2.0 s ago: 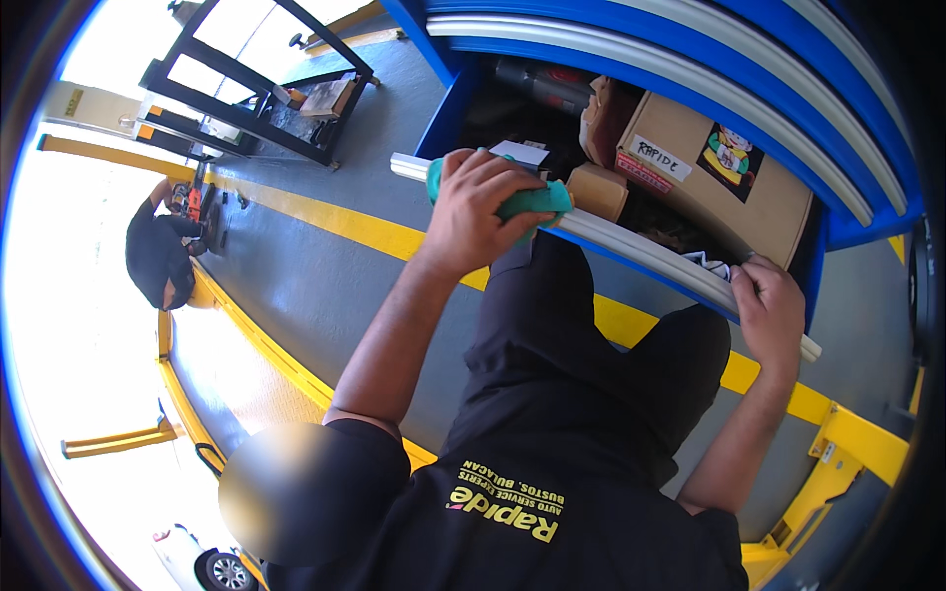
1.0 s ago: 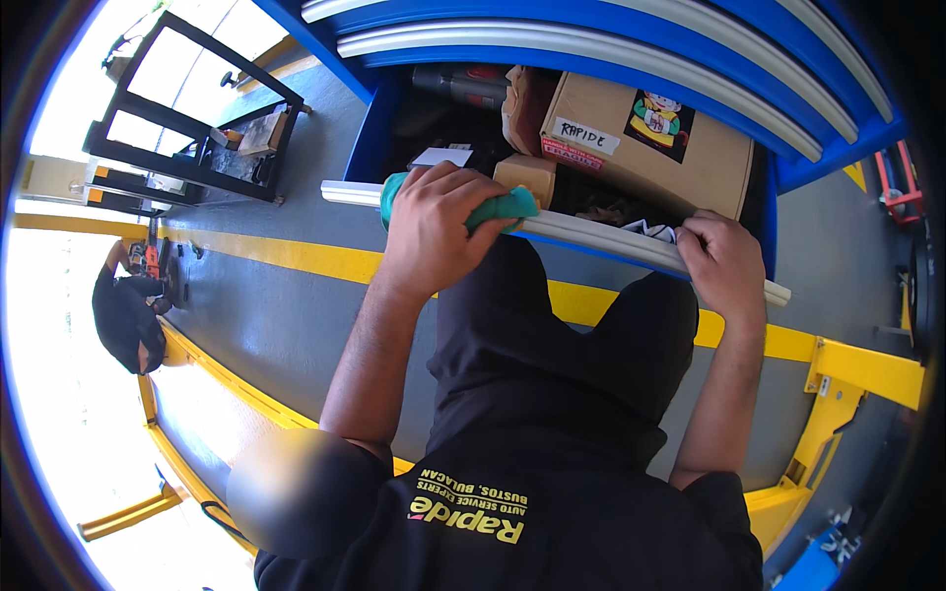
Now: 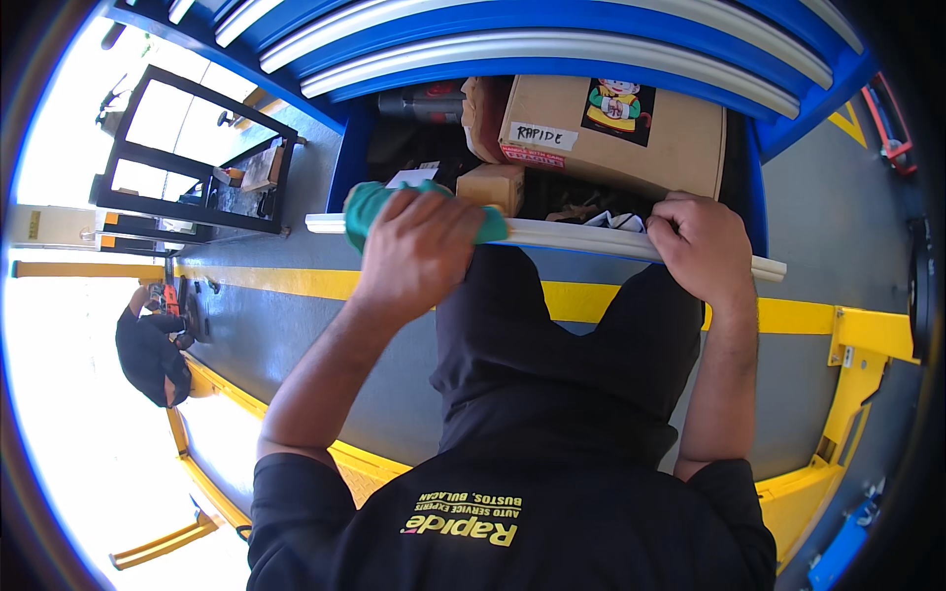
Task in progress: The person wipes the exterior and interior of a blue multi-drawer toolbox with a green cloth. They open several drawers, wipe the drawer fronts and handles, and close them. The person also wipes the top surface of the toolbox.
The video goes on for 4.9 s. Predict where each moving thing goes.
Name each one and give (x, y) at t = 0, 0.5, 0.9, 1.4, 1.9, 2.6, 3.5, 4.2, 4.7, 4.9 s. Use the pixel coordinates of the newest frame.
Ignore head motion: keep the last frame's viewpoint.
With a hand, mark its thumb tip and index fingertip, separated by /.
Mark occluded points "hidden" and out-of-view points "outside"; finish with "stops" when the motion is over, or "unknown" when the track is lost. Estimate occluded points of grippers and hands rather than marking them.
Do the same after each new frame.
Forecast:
green and yellow cloth: (406, 211) (418, 213) (459, 223) (324, 222) (551, 217) (435, 206) (729, 249) (748, 252) (724, 253) (691, 237)
blue drawer with SPERO logo: (550, 211) (542, 212) (514, 208) (513, 212) (529, 201) (552, 204) (564, 199) (578, 194) (569, 198) (565, 199)
left hand: (470, 239)/(481, 214) (457, 243)/(456, 222) (553, 254)/(526, 214) (359, 220)/(346, 197) (614, 262)/(624, 218) (500, 230)/(494, 200) (568, 171)/(563, 161) (594, 158)/(574, 160) (590, 156)/(568, 158) (590, 154)/(567, 149)
right hand: (656, 222)/(655, 227) (663, 221)/(662, 227) (666, 215)/(670, 223) (663, 213)/(668, 221) (647, 213)/(647, 208) (753, 207)/(750, 201) (708, 253)/(725, 226) (727, 255)/(745, 226) (705, 257)/(718, 225) (681, 251)/(699, 219)

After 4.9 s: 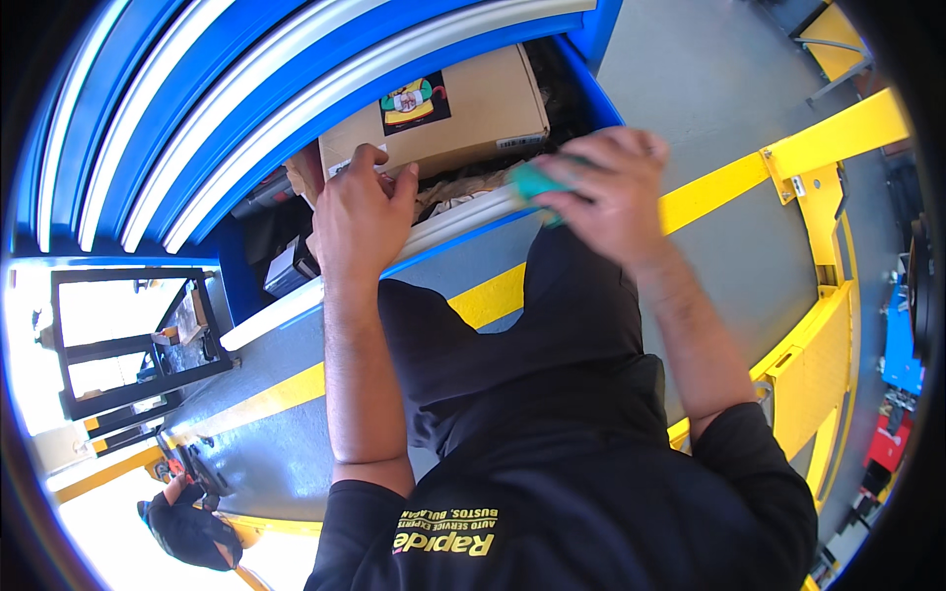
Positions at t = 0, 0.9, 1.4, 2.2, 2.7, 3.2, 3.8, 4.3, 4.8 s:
green and yellow cloth: (544, 185) (474, 215) (615, 172) (663, 139) (503, 98) (495, 93) (408, 169) (482, 142) (452, 117)
blue drawer with SPERO logo: (429, 214) (436, 213) (444, 209) (384, 141) stops
left hand: (407, 168)/(388, 176) (401, 179)/(385, 186) (408, 183)/(391, 192) (461, 259)/(458, 255) (456, 287)/(446, 277) (419, 283)/(412, 277) (451, 282)/(443, 273) (464, 288)/(459, 285) (470, 287)/(462, 286)
right hand: (543, 204)/(540, 164) (463, 229)/(479, 209) (612, 154)/(621, 149) (684, 129)/(667, 116) (476, 127)/(496, 84) (454, 112)/(491, 78) (410, 193)/(399, 156) (461, 164)/(472, 129) (429, 148)/(437, 102)

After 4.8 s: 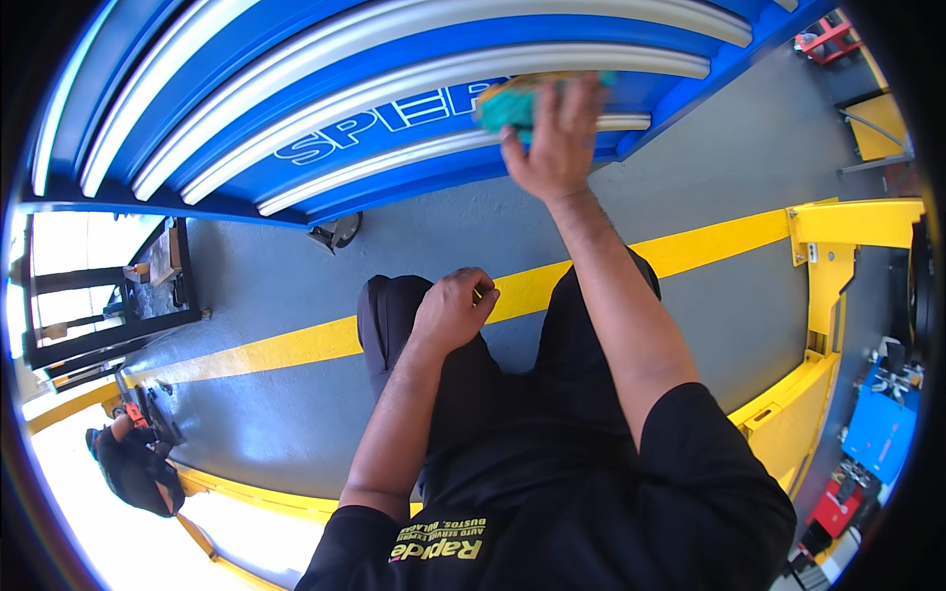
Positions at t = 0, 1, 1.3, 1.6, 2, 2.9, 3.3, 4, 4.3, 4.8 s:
green and yellow cloth: (532, 100) (610, 88) (509, 91) (608, 94) (610, 90) (304, 158) (332, 139) (386, 157) (272, 204) (393, 188)
plain blue drawer with silver handle: (443, 157) (443, 157) (443, 157) (443, 157) (443, 157) (443, 157) (443, 157) (443, 157) (446, 151) (462, 182)
left hand: (494, 295)/(486, 291) (645, 128)/(658, 70) (570, 123)/(563, 73) (633, 145)/(625, 92) (646, 136)/(647, 105) (316, 153)/(289, 152) (358, 136)/(307, 128) (418, 165)/(388, 146) (297, 200)/(271, 190) (417, 218)/(406, 184)
right hand: (493, 128)/(521, 78) (502, 274)/(504, 259) (514, 261)/(521, 253) (502, 261)/(501, 245) (500, 265)/(493, 243) (517, 265)/(526, 261) (521, 263)/(530, 262) (523, 209)/(515, 200) (593, 136)/(571, 123) (617, 175)/(590, 171)

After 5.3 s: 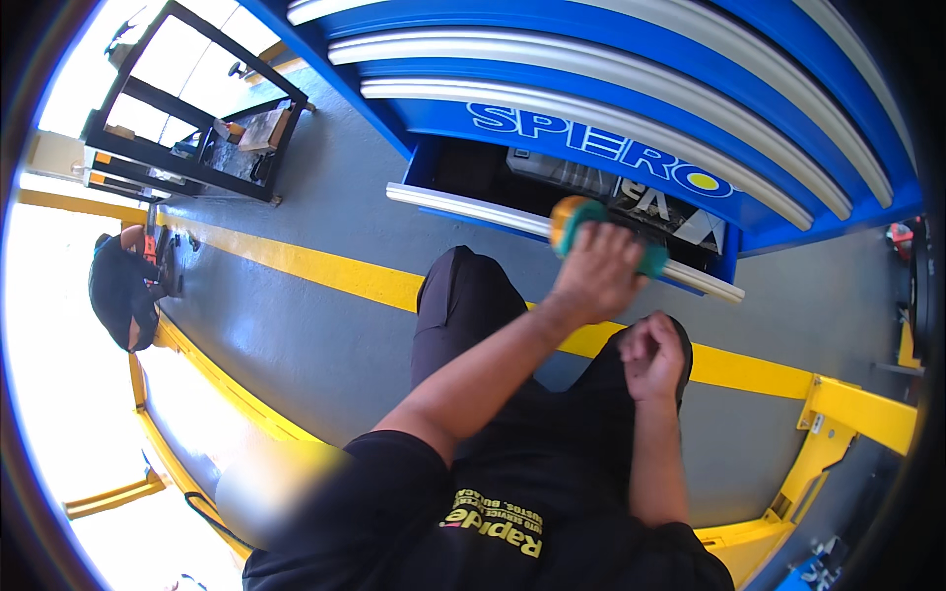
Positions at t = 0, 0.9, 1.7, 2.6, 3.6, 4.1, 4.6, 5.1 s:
green and yellow cloth: (599, 236) (489, 211) (495, 226) (659, 281) (649, 273) (686, 278) (666, 268) (618, 261)
left hand: (627, 272)/(627, 239) (538, 251)/(536, 224) (528, 234)/(521, 215) (714, 307)/(695, 296) (702, 300)/(689, 285) (731, 316)/(724, 300) (709, 309)/(703, 295) (656, 300)/(656, 273)
right hand: (659, 320)/(650, 328) (721, 324)/(712, 336) (700, 395)/(698, 401) (715, 373)/(736, 355) (732, 376)/(733, 367) (721, 376)/(723, 367) (727, 380)/(728, 372) (736, 372)/(737, 364)

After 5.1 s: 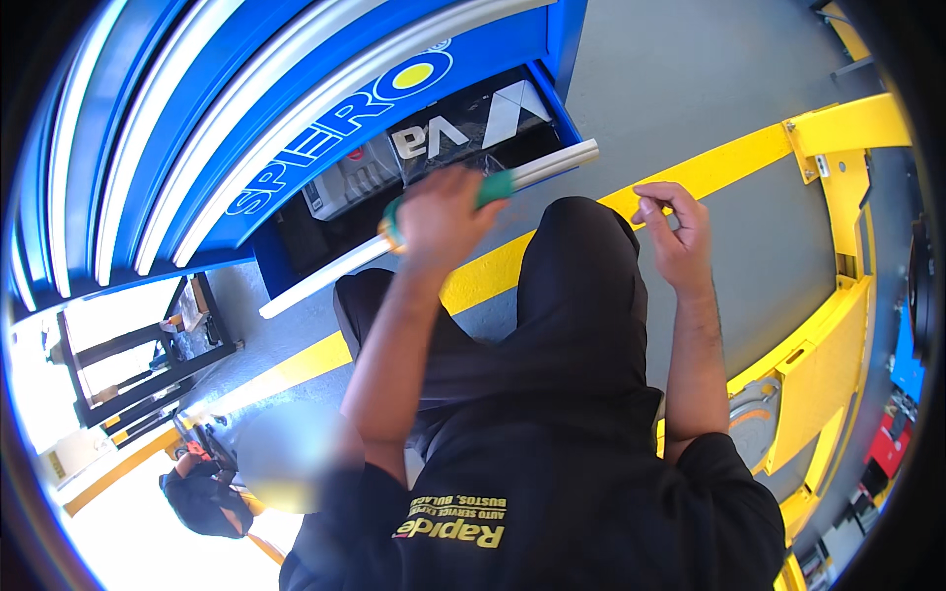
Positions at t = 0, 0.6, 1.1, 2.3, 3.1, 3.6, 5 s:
green and yellow cloth: (436, 207) (489, 161) (275, 291) (311, 235) (367, 187) (393, 177) (482, 135)
plain blue drawer with silver handle: (418, 204) (418, 204) (417, 196) (394, 159) stops
left hand: (505, 203)/(482, 181) (557, 154)/(534, 136) (307, 268)/(289, 265) (284, 250)/(287, 216) (396, 161)/(343, 173) (444, 158)/(380, 147) (422, 245)/(418, 244)
right hand: (644, 203)/(639, 194) (593, 190)/(585, 182) (665, 237)/(660, 231) (655, 229)/(651, 222) (578, 257)/(574, 245) (596, 273)/(590, 262) (449, 131)/(478, 117)

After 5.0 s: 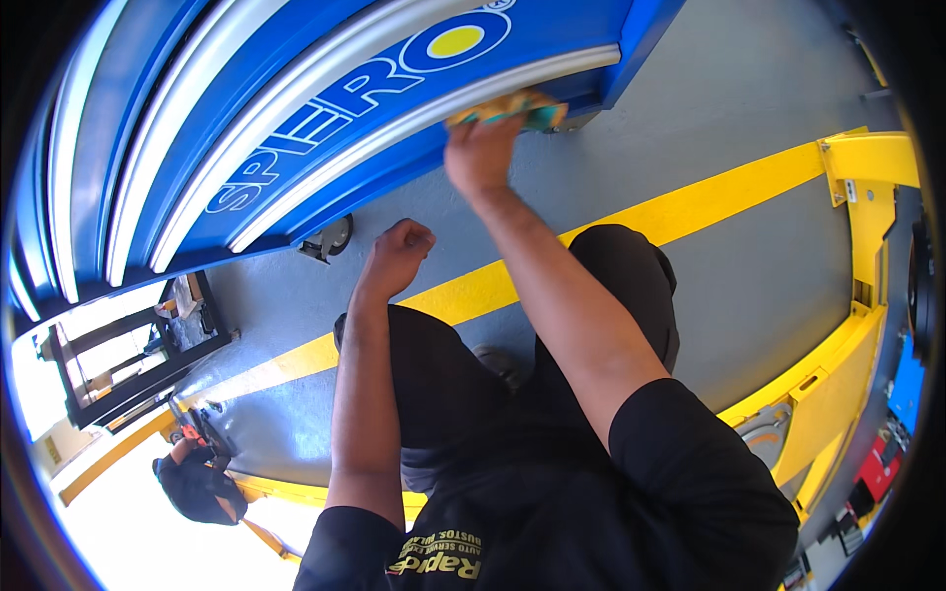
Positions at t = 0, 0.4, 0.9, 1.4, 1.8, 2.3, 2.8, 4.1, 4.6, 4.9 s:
green and yellow cloth: (507, 114) (475, 122) (479, 120) (472, 114) (471, 117) (471, 110) (479, 107) (468, 82) (453, 86) (473, 85)
right hand: (468, 107)/(503, 93) (448, 129)/(477, 103) (450, 133)/(465, 118) (443, 140)/(462, 123) (458, 113)/(495, 107) (480, 103)/(514, 83) (482, 106)/(507, 92) (485, 70)/(503, 49) (451, 94)/(462, 73) (474, 81)/(493, 58)

